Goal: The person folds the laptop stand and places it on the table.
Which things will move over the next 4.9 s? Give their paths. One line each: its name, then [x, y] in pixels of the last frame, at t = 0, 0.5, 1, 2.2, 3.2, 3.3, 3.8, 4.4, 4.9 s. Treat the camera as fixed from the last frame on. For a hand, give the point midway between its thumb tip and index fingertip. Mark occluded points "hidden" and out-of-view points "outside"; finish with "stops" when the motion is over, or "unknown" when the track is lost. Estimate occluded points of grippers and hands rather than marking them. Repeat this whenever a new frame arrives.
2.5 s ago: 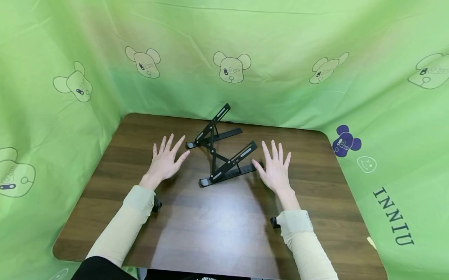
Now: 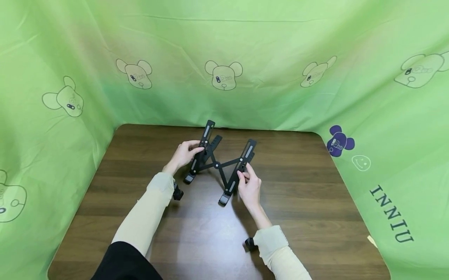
left hand: [215, 145] [209, 144] [209, 147] [209, 153] stops
right hand: [253, 167] [254, 166] [258, 164] [262, 158] stops

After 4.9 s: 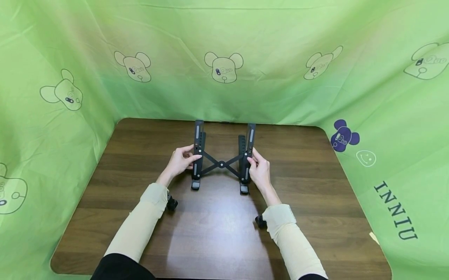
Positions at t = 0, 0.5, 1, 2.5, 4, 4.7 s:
black folding laptop stand: [222, 163] [222, 162] [222, 161] [219, 160] [216, 157] [214, 157]
right hand: [262, 152] [261, 152] [260, 152] [255, 151] [248, 152] [243, 151]

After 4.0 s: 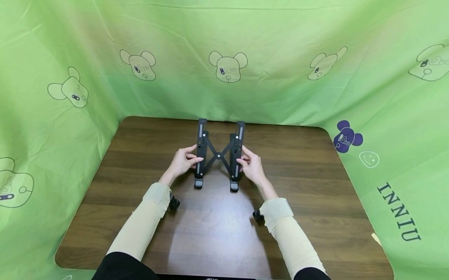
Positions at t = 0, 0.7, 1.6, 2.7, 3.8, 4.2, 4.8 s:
left hand: [212, 151] [213, 152] [214, 152] [217, 153] [218, 154] [220, 153] [215, 164]
right hand: [250, 152] [246, 151] [242, 152] [234, 152] [229, 152] [230, 152] [237, 147]

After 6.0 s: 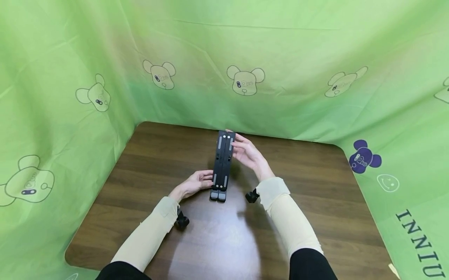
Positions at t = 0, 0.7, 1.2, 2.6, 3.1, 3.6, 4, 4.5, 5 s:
left hand: [226, 178] [227, 178] [225, 178] [221, 173] [222, 170] [222, 166] [213, 167] [211, 171] [208, 169]
right hand: [241, 137] [243, 139] [243, 142] [250, 146] [252, 146] [254, 146] [257, 140] [256, 142] [256, 144]

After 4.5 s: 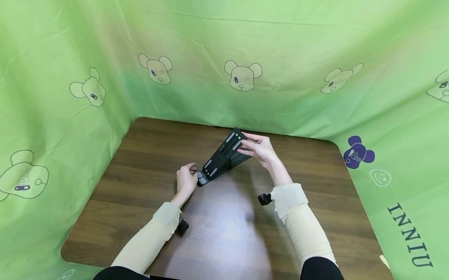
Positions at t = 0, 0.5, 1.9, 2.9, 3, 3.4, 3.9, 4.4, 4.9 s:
black folding laptop stand: [223, 158] [223, 158] [221, 160] [222, 161] [222, 162] [223, 163] [223, 165] [224, 169] [224, 169]
left hand: [208, 167] [205, 165] [204, 156] [204, 161] [204, 160] [206, 157] [206, 155] [209, 151] [212, 157]
right hand: [253, 138] [253, 140] [250, 148] [252, 143] [252, 144] [252, 146] [250, 150] [248, 157] [257, 161]

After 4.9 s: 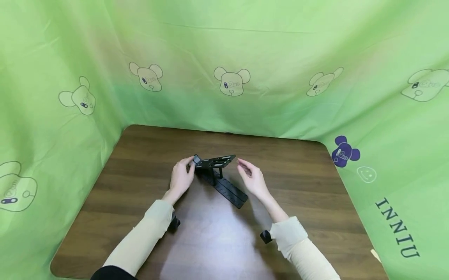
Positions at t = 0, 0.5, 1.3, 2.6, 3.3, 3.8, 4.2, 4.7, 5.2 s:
left hand: [205, 161] [214, 182] [221, 182] [224, 179] [226, 177] [225, 177] [226, 186] stops
right hand: [249, 162] [243, 180] [240, 187] [238, 190] stops

